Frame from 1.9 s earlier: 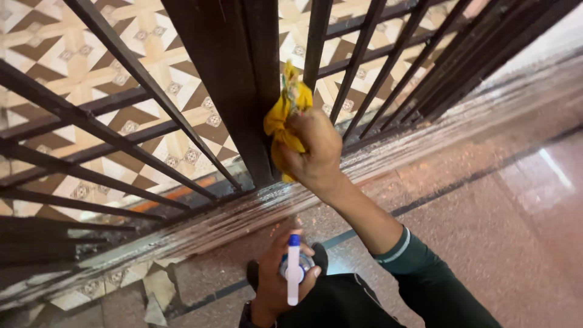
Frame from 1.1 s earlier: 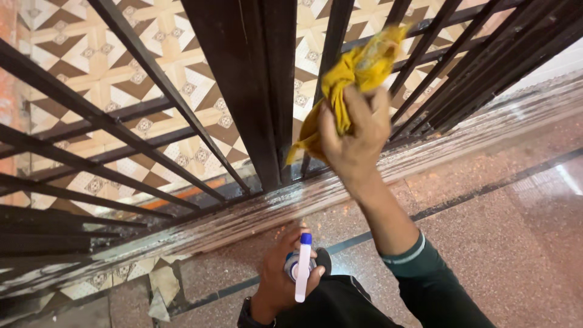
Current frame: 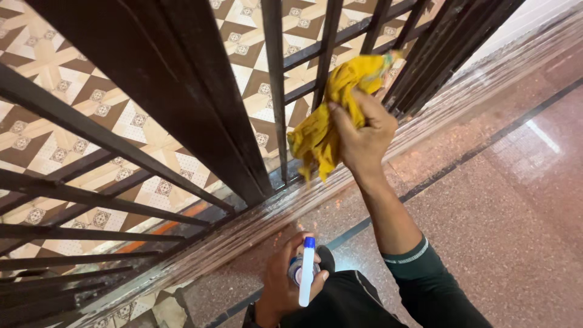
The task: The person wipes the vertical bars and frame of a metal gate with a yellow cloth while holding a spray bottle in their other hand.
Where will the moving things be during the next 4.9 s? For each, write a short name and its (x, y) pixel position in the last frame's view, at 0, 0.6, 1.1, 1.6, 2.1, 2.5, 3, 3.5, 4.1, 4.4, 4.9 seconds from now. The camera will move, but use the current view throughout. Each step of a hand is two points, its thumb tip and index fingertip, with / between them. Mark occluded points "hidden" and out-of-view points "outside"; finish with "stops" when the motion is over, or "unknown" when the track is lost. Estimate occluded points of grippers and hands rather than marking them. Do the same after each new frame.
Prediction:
yellow cloth: (337, 108) (385, 86) (381, 82) (375, 85) (368, 88) (407, 71) (423, 79) (438, 77) (408, 75) (459, 56) (451, 61)
spray bottle with blue nozzle: (305, 272) (336, 275) (347, 281) (342, 277) (320, 245) (310, 241) (345, 232) (367, 234) stops
left hand: (325, 273)/(306, 233) (356, 274)/(332, 240) (366, 278)/(343, 240) (361, 277)/(342, 240) (339, 249)/(328, 209) (328, 247)/(320, 206) (365, 234)/(351, 195) (384, 234)/(366, 198) (383, 234)/(362, 201) (390, 234)/(368, 199) (388, 234)/(367, 198)
right hand: (338, 101)/(340, 90) (384, 83)/(383, 71) (380, 75)/(376, 63) (376, 76)/(377, 56) (367, 91)/(372, 72) (404, 70)/(412, 51) (431, 74)/(442, 58) (437, 83)/(437, 74) (411, 76)/(409, 78) (461, 47)/(463, 39) (452, 57)/(454, 50)

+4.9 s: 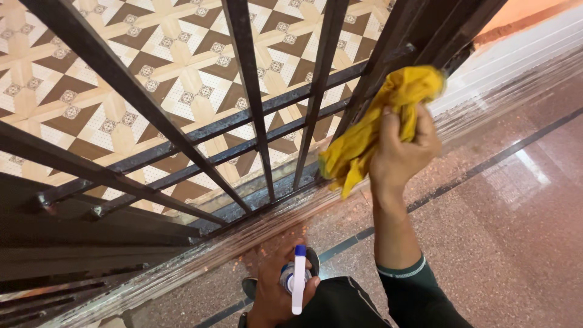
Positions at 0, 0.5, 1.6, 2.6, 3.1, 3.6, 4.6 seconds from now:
yellow cloth: (383, 117) (387, 98) (353, 95) (372, 107) (386, 114) (347, 108) (348, 120)
spray bottle with blue nozzle: (297, 280) (296, 279) (300, 280) (275, 286) (267, 287) (257, 288) (256, 292)
left hand: (315, 280)/(299, 241) (315, 279)/(299, 238) (318, 281)/(298, 242) (295, 286)/(280, 247) (288, 290)/(273, 245) (277, 290)/(260, 245) (276, 292)/(259, 253)
right hand: (384, 113)/(384, 106) (396, 83)/(391, 81) (342, 91)/(353, 83) (357, 103)/(364, 92) (373, 110)/(374, 102) (352, 100)/(348, 91) (324, 115)/(330, 107)

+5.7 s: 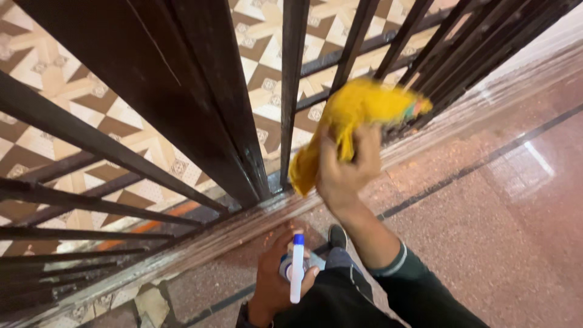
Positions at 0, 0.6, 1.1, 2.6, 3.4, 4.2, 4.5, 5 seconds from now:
yellow cloth: (351, 117) (331, 99) (342, 147) (355, 147) (449, 99) (410, 96) (438, 101) (369, 143)
spray bottle with blue nozzle: (296, 269) (301, 270) (291, 274) (341, 267) (343, 220) (356, 233) (352, 239) (354, 248)
left hand: (315, 269)/(297, 231) (320, 272)/(301, 232) (311, 273)/(296, 236) (362, 264)/(344, 225) (362, 221)/(351, 182) (375, 236)/(365, 198) (370, 242)/(360, 202) (372, 249)/(362, 214)
right hand: (331, 134)/(343, 122) (307, 115)/(322, 103) (339, 154)/(347, 139) (340, 152)/(355, 136) (454, 93)/(475, 86) (397, 109)/(406, 97) (437, 114)/(448, 105) (375, 133)/(382, 128)

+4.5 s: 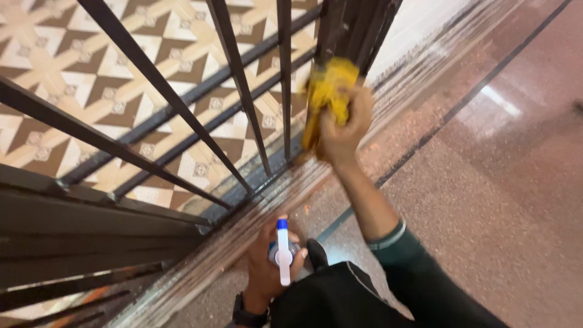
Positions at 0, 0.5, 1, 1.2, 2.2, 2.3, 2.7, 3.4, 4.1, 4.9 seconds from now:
yellow cloth: (328, 96) (289, 149) (290, 107) (301, 99) (294, 109) (290, 137) (299, 80) (267, 68) (243, 127) (241, 154)
spray bottle with blue nozzle: (283, 254) (285, 263) (288, 266) (289, 265) (292, 262) (290, 261) (297, 259) (293, 262) (289, 259) (282, 269)
left hand: (304, 251)/(282, 215) (305, 258)/(284, 227) (307, 260)/(279, 229) (307, 260)/(278, 230) (309, 255)/(278, 228) (308, 255)/(276, 227) (313, 256)/(286, 225) (309, 257)/(278, 227) (306, 252)/(274, 226) (299, 261)/(267, 234)
right hand: (332, 107)/(336, 97) (292, 137)/(297, 131) (288, 109)/(299, 95) (301, 104)/(314, 89) (283, 105)/(293, 101) (291, 137)/(294, 131) (293, 88)/(312, 84) (265, 70)/(265, 62) (241, 135)/(240, 126) (232, 147)/(240, 132)

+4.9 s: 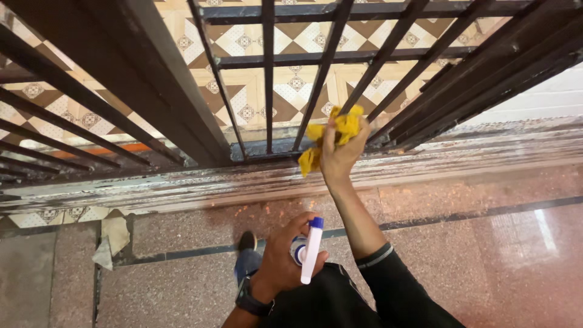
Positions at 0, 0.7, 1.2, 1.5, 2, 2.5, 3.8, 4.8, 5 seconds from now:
yellow cloth: (333, 132) (362, 141) (381, 108) (329, 159) (318, 115) (372, 118) (341, 166) (336, 140) (312, 166)
spray bottle with blue nozzle: (307, 251) (260, 248) (259, 250) (252, 248) (262, 253) (253, 247) (250, 237) (270, 247) (271, 243)
left hand: (325, 256)/(313, 214) (279, 253)/(269, 211) (276, 255)/(267, 212) (271, 252)/(264, 211) (282, 259)/(274, 216) (271, 254)/(264, 213) (269, 246)/(265, 201) (289, 253)/(282, 212) (289, 252)/(284, 210)
right hand: (331, 121)/(348, 114) (366, 148)/(378, 129) (383, 95)/(422, 89) (333, 159)/(347, 145) (304, 131)/(319, 122) (337, 134)/(381, 128) (353, 167)/(365, 149) (320, 150)/(329, 139) (315, 181)/(318, 164)

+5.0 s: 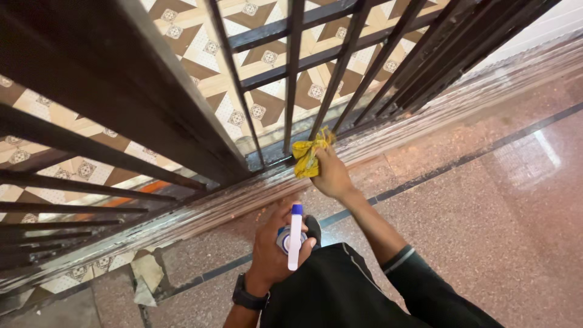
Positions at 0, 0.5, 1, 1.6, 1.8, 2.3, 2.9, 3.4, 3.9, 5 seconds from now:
yellow cloth: (310, 153) (345, 111) (355, 141) (370, 75) (375, 69) (404, 53) (438, 52) (479, 41) (527, 5) (480, 28)
spray bottle with blue nozzle: (293, 239) (299, 233) (292, 223) (300, 227) (300, 229) (302, 226) (308, 224) (304, 231) (309, 233) (303, 232)
left hand: (312, 242)/(296, 203) (317, 232)/(300, 195) (311, 223)/(292, 185) (319, 226)/(300, 188) (320, 228)/(301, 190) (321, 226)/(303, 187) (328, 225)/(309, 188) (325, 231)/(307, 193) (328, 235)/(311, 198) (323, 231)/(304, 192)
right hand: (316, 166)/(315, 149) (316, 116)/(346, 90) (341, 159)/(342, 156) (349, 85)/(351, 85) (356, 98)/(367, 113) (393, 66)/(401, 66) (430, 67)/(434, 58) (473, 43)/(479, 23) (497, 21)/outside (453, 46)/outside

